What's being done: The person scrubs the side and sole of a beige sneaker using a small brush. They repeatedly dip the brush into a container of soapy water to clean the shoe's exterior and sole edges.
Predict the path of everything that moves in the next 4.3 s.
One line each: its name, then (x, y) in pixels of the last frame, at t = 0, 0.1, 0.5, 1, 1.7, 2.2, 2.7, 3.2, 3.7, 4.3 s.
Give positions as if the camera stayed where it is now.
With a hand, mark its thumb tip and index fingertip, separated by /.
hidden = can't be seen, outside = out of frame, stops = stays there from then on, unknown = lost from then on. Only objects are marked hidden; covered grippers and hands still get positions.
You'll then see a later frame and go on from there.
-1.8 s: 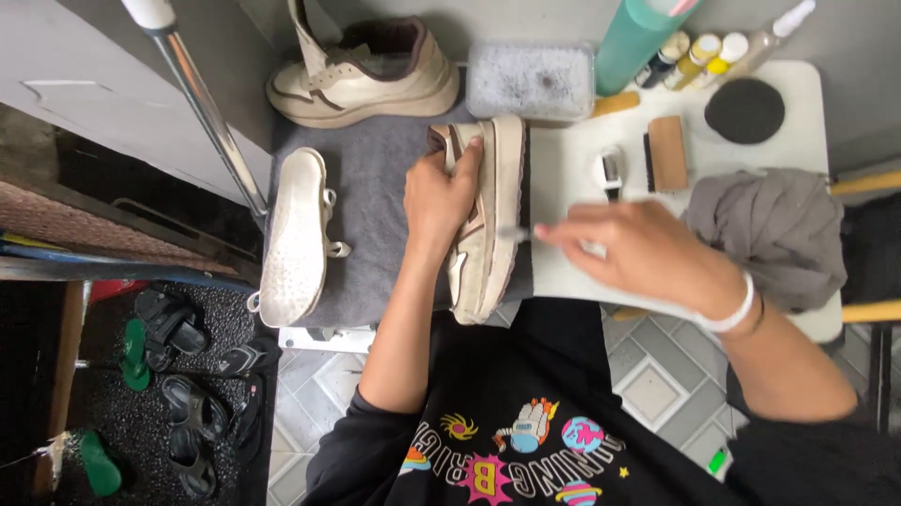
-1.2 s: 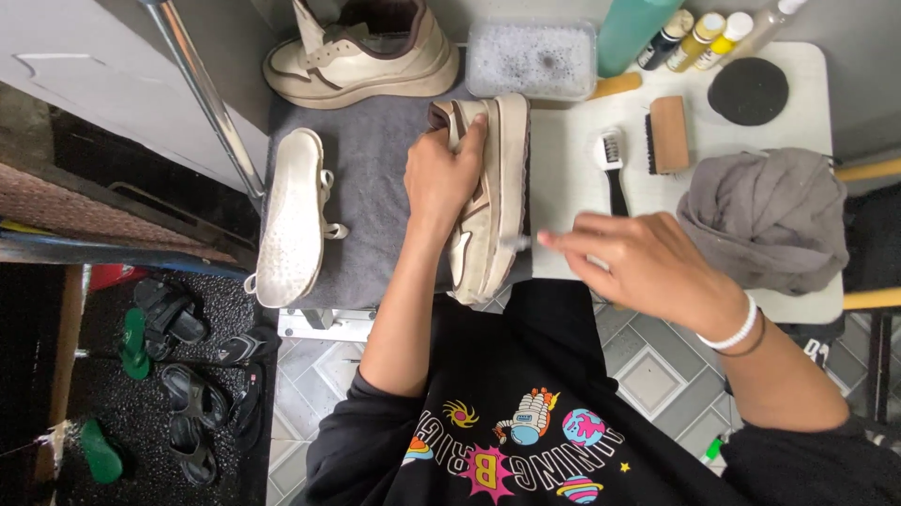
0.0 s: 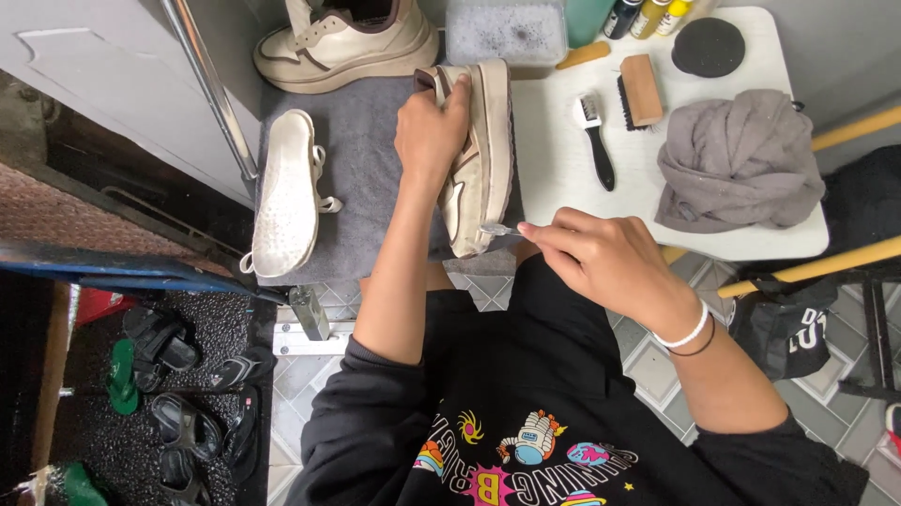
small gray toothbrush: (517, 231) (526, 217) (522, 218) (515, 234) (510, 229) (509, 230) (519, 178) (516, 172) (512, 134) (513, 106)
right hand: (548, 238)/(524, 228) (555, 228)/(536, 219) (549, 227)/(529, 214) (549, 237)/(522, 228) (548, 227)/(520, 223) (542, 232)/(520, 225) (548, 188)/(526, 177) (547, 173)/(536, 188) (532, 134)/(525, 149) (536, 116)/(528, 128)

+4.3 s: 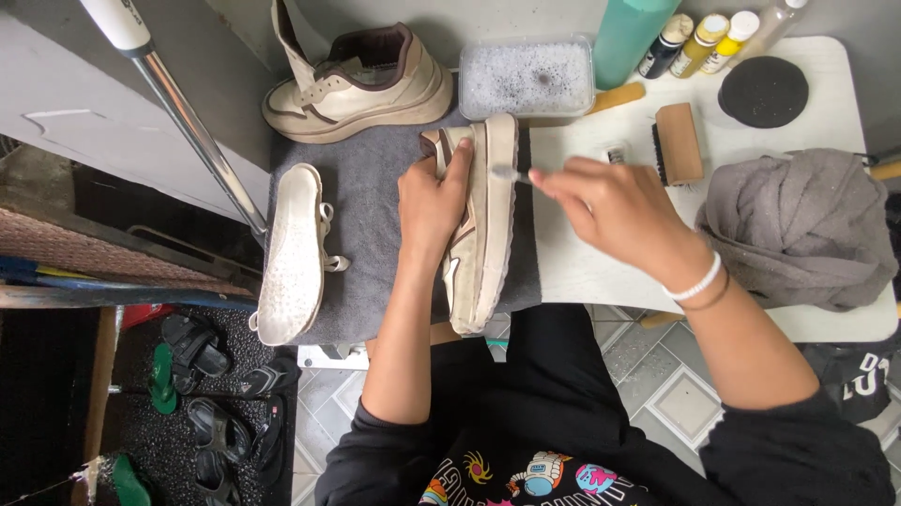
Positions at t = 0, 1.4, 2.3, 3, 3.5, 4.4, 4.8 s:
small gray toothbrush: (525, 177) (525, 149) (512, 195) (519, 180) (518, 198) (508, 142) (516, 223)
right hand: (550, 189)/(542, 200) (544, 164)/(535, 167) (533, 214)/(523, 216) (534, 200)/(527, 197) (537, 220)/(522, 209) (527, 161)/(515, 167) (540, 243)/(529, 241)

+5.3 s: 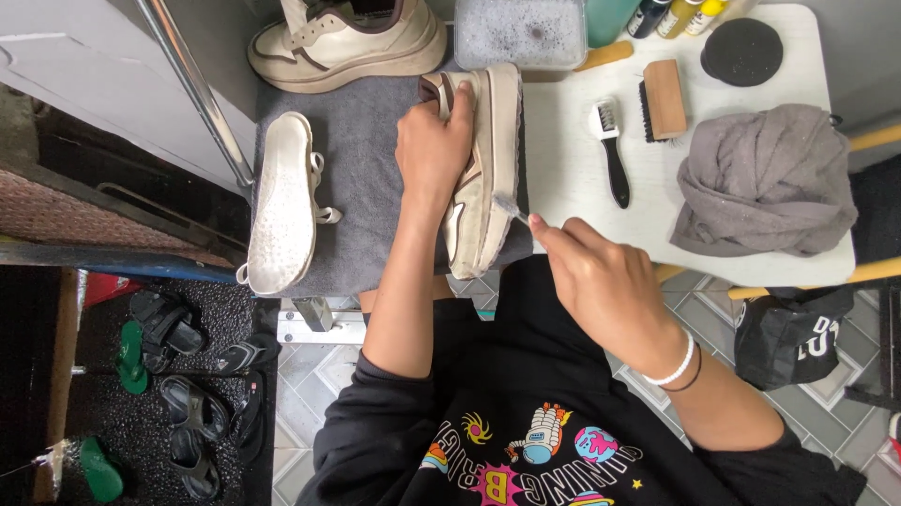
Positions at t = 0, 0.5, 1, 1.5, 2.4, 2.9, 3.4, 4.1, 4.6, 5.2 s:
beige sneaker with brown trim: (483, 170) (482, 169) (483, 169) (476, 173) (474, 170) (481, 170) (483, 170) (479, 169) (461, 170) (461, 170)
small gray toothbrush: (524, 216) (508, 278) (539, 259) (523, 77) (546, 171) (528, 72) (531, 124) (528, 226) (523, 80) (516, 122)
left hand: (464, 85)/(448, 142) (463, 87)/(450, 139) (462, 85)/(443, 141) (458, 90)/(455, 136) (456, 89)/(454, 134) (463, 85)/(445, 144) (465, 87)/(460, 138) (464, 86)/(459, 135) (443, 99)/(442, 140) (439, 98)/(442, 144)
right hand: (556, 247)/(533, 221) (538, 301)/(519, 278) (564, 279)/(550, 274) (537, 89)/(529, 90) (564, 183)/(554, 188) (544, 78)/(539, 87) (549, 136)/(546, 142) (551, 229)/(544, 237) (529, 89)/(522, 73) (525, 137)/(515, 139)

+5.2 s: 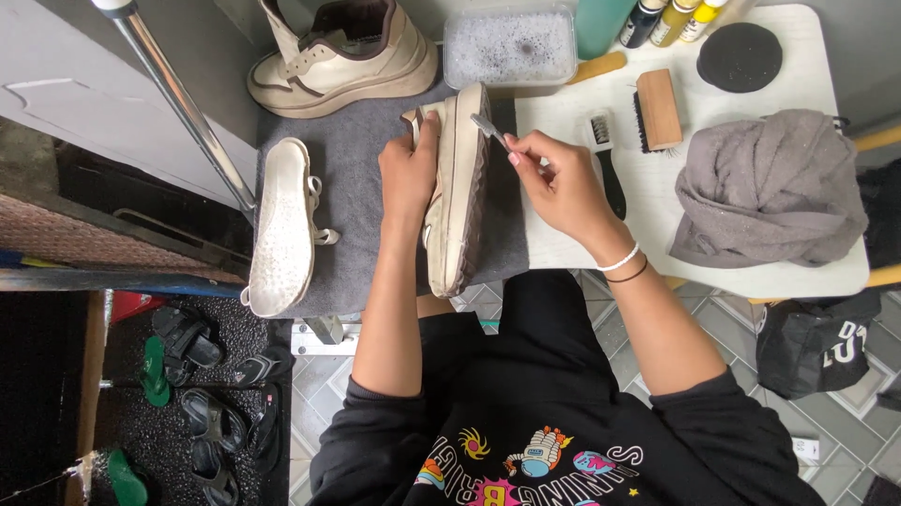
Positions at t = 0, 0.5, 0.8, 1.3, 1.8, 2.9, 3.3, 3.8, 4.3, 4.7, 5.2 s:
beige sneaker with brown trim: (455, 188) (455, 188) (454, 188) (455, 187) (454, 188) (455, 189) (460, 188) (463, 188) (474, 189) stops
small gray toothbrush: (504, 142) (495, 185) (514, 177) (493, 200) (487, 254) (490, 301) (494, 299) (500, 307) (509, 301) (516, 295) (503, 305)
left hand: (430, 120)/(435, 163) (429, 120)/(435, 163) (429, 120)/(436, 160) (430, 119)/(438, 154) (430, 117)/(419, 165) (429, 117)/(424, 165) (436, 115)/(420, 165) (438, 114)/(429, 167) (445, 114)/(432, 165) stops
right hand: (514, 156)/(505, 158) (501, 206)/(492, 208) (521, 197)/(512, 188) (498, 222)/(492, 224) (492, 274)/(489, 265) (502, 311)/(495, 299) (510, 307)/(502, 297) (517, 311)/(508, 302) (523, 298)/(520, 302) (542, 293)/(523, 289) (526, 304)/(514, 300)

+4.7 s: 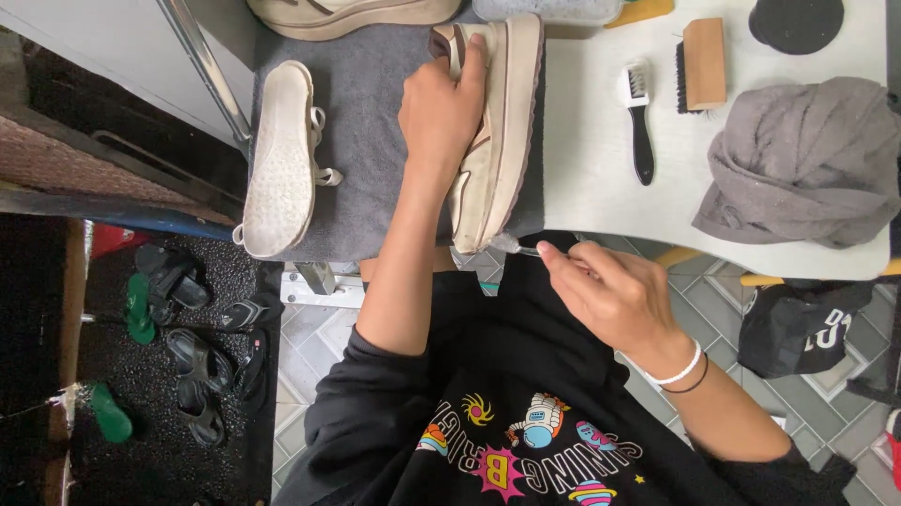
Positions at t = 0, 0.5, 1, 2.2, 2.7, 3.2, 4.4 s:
right hand: (559, 252)/(542, 245) (542, 262)/(531, 257) (551, 254)/(532, 244) (555, 243)/(544, 242) (544, 256)/(536, 258) (546, 255)/(534, 254) (554, 253)/(537, 251)

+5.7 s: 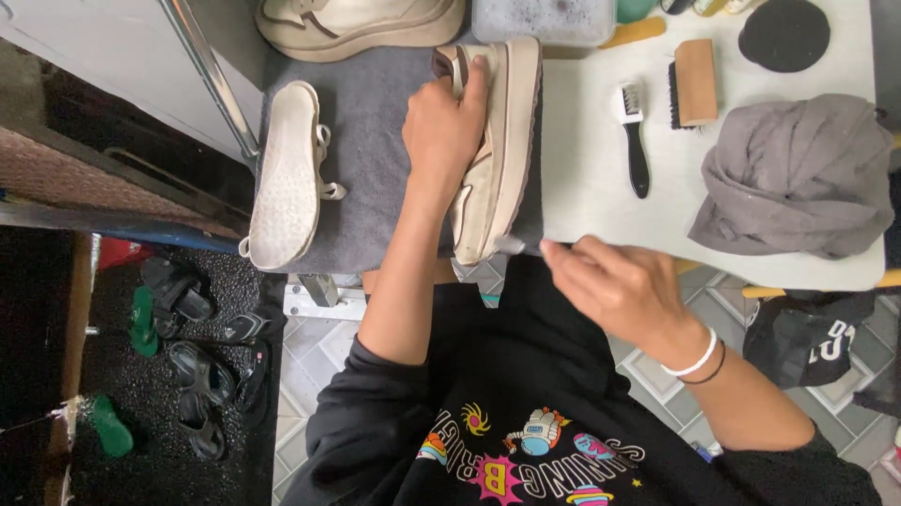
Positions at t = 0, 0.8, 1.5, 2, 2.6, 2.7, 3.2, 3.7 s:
beige sneaker with brown trim: (496, 149) (495, 150) (497, 151) (500, 150) (497, 153) (496, 150) (474, 152) (472, 153)
small gray toothbrush: (535, 250) (546, 222) (551, 198) (555, 188) (564, 159) (559, 160) outside (585, 3)
left hand: (478, 61)/(459, 120) (478, 62)/(458, 120) (482, 61)/(458, 122) (485, 60)/(465, 121) (488, 62)/(471, 120) (487, 60)/(470, 118) (458, 63)/(440, 122) (455, 64)/(439, 123)
right hand: (550, 254)/(552, 253) (561, 221)/(572, 233) (574, 202)/(565, 199) (574, 200)/(566, 196) (584, 167)/(573, 176) (581, 164)/(572, 177) outside (623, 4)/(615, 32)

